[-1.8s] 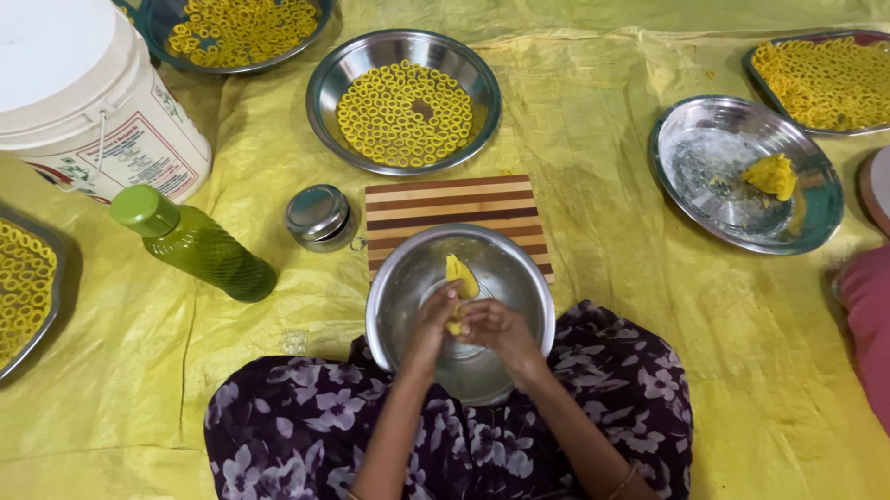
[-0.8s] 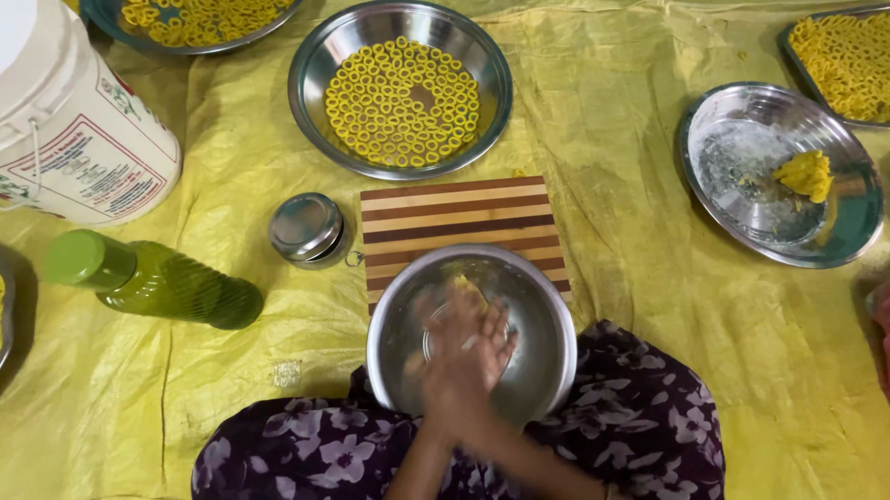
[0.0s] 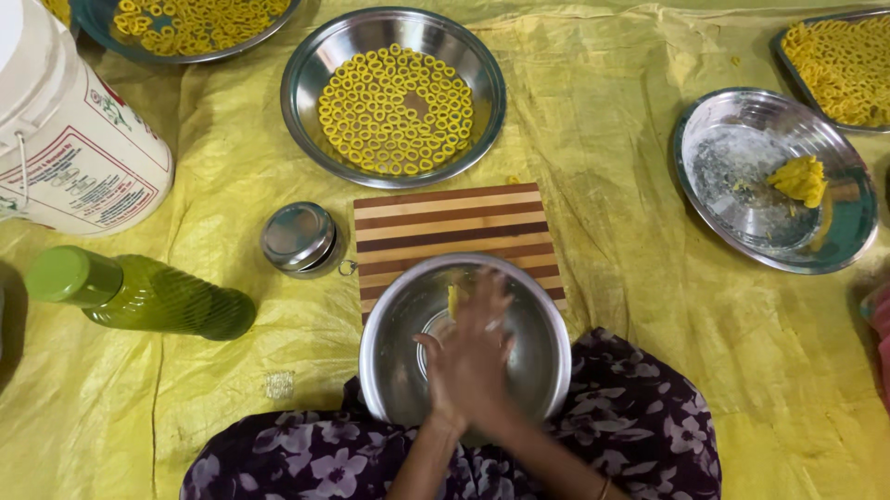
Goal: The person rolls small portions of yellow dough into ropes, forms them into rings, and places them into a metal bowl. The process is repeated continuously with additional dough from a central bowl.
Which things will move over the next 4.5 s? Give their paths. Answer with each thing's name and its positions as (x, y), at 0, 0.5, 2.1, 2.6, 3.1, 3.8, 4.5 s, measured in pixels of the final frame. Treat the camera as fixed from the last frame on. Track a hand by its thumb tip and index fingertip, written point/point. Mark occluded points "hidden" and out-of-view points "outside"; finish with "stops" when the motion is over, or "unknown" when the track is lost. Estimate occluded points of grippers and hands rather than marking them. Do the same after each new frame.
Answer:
right hand: (431, 321)/(477, 276) (444, 316)/(472, 277) (432, 322)/(460, 288) (437, 318)/(471, 289) (436, 317)/(476, 291) (443, 311)/(468, 278) (468, 284)/(485, 245)

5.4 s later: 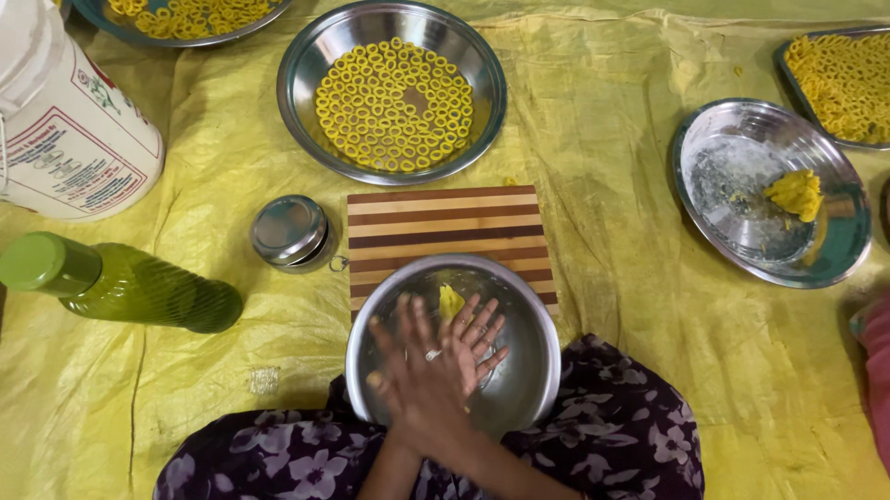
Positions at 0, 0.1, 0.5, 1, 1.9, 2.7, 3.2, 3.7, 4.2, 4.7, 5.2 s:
yellow dough piece shaped into a ring: hidden hidden hidden hidden (438, 393) (462, 366) (454, 364) (446, 361) (437, 358) (489, 403) (501, 393)
left hand: (411, 318)/(473, 294) (410, 320)/(468, 298) (427, 325)/(479, 300) (412, 327)/(468, 306) (402, 318)/(484, 300) (410, 327)/(483, 312) (414, 330)/(473, 301) (418, 334)/(467, 306) (384, 331)/(441, 275) (465, 356)/(462, 311) (470, 375)/(471, 364)
right hand: (406, 322)/(435, 279) (433, 306)/(449, 260) (410, 340)/(427, 303) (435, 314)/(476, 285) (480, 300)/(509, 260) (470, 296)/(495, 247) (431, 317)/(462, 275) (431, 330)/(451, 282) (511, 309)/(513, 293) (517, 360)/(470, 373) (524, 360)/(489, 361)

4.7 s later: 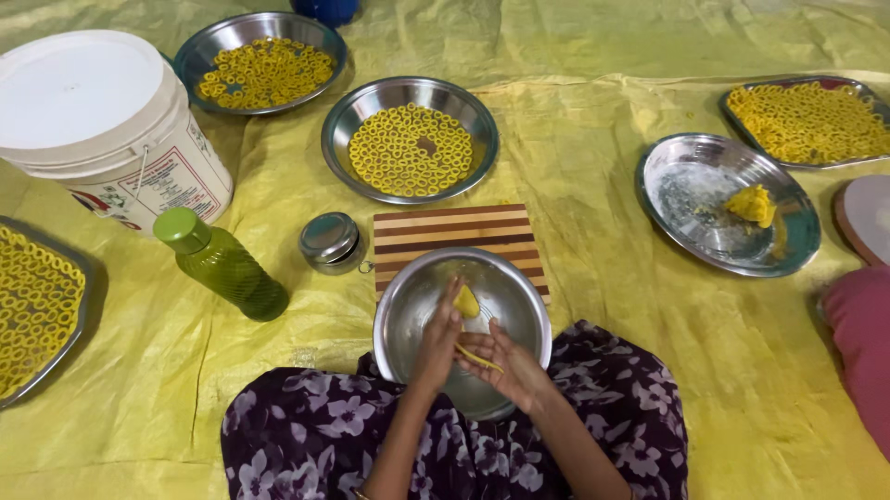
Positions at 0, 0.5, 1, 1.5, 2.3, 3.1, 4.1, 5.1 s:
yellow dough piece shaped into a ring: (477, 357) (487, 353) (478, 337) (474, 332) (479, 335) (483, 335) (477, 337) (470, 328)
left hand: (455, 313)/(453, 284) (462, 339)/(463, 331) (470, 344)/(470, 344) (471, 335)/(472, 332) (475, 341)/(477, 332) (478, 342)/(480, 335) (476, 342)/(474, 338) (462, 322)/(468, 324)
right hand: (497, 317)/(462, 336) (503, 318)/(478, 330) (495, 335)/(490, 329) (490, 337)/(487, 329) (489, 336)/(490, 323) (491, 339)/(493, 322) (498, 338)/(499, 321) (492, 339)/(487, 329)

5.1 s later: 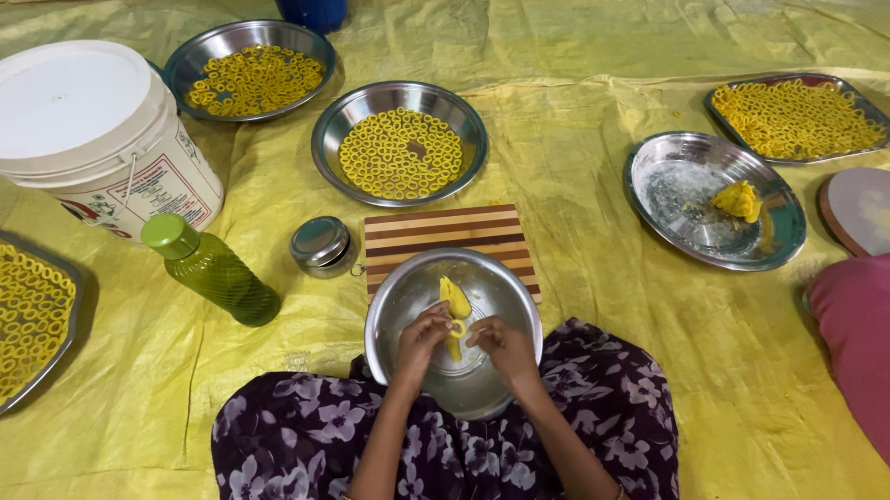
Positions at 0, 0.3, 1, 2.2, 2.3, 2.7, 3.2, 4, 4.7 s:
yellow dough piece shaped into a ring: (458, 328) (462, 331) (462, 334) (458, 326) (458, 325) (464, 306) (454, 155) hidden hidden
left hand: (449, 323)/(455, 324) (450, 326)/(456, 327) (458, 337)/(456, 334) (450, 332)/(448, 325) (448, 330)/(447, 323) (436, 306)/(435, 296) (343, 218)/(352, 217) (332, 216)/(342, 213) (330, 217)/(339, 214)
right hand: (479, 339)/(474, 329) (473, 334)/(468, 324) (469, 340)/(468, 329) (467, 330)/(466, 318) (466, 329)/(465, 318) (474, 313)/(474, 302) (465, 159)/(463, 156) (423, 134)/(417, 132) (414, 145)/(407, 135)

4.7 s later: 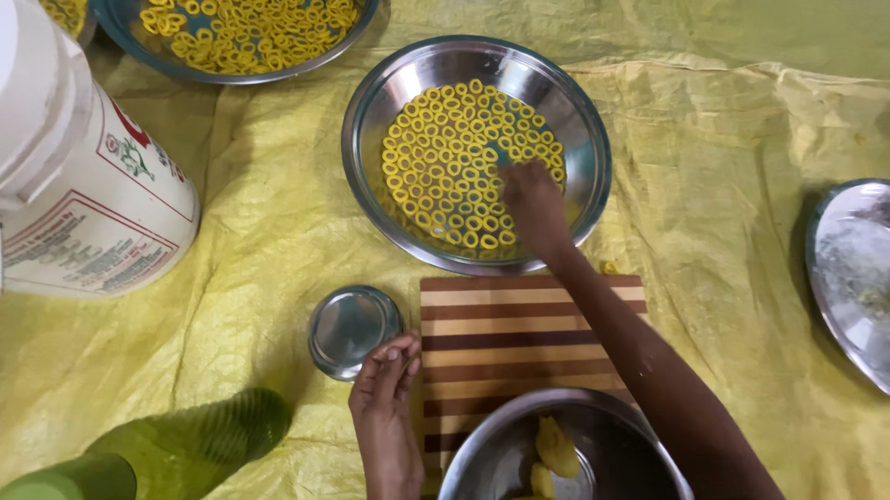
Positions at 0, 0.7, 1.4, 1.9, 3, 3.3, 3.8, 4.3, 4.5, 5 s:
short yellow dough strip: hidden outside (571, 454) (569, 448) outside stops
left hand: (393, 351)/(407, 341) (433, 361)/(446, 353) (586, 463)/(584, 441) (585, 460)/(583, 423) (588, 469)/(585, 439) (594, 475)/(588, 428) (552, 434)/(554, 414) (509, 387)/(516, 371) (511, 390)/(515, 371) (515, 397)/(517, 371)
right hand: (512, 192)/(504, 174) outside (598, 481)/(596, 456) (598, 473)/(602, 453) (606, 469)/(601, 450) (606, 473)/(600, 453) (598, 474)/(592, 459) outside/(534, 449) outside/(531, 448) (575, 497)/(562, 455)

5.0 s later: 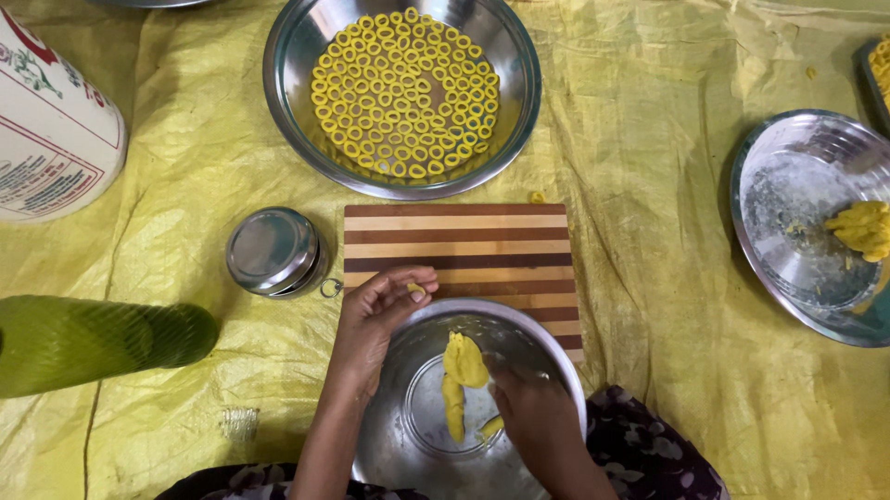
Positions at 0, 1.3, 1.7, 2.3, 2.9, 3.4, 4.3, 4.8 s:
short yellow dough strip: (491, 426) (526, 396) hidden hidden (527, 417) (517, 414) (501, 410) (491, 410)
left hand: (425, 295)/(430, 273) (534, 382)/(547, 329) (476, 354)/(520, 320) (480, 377)/(543, 342) (473, 349)/(569, 342) (471, 360)/(538, 348) (467, 353)/(545, 344) (473, 350)/(541, 329)
right hand: (493, 394)/(484, 359) (571, 326)/(582, 282) (565, 357)/(574, 300) (547, 365)/(568, 300) (575, 342)/(590, 273) (521, 348)/(551, 284) (523, 341)/(547, 287) (510, 341)/(554, 300)

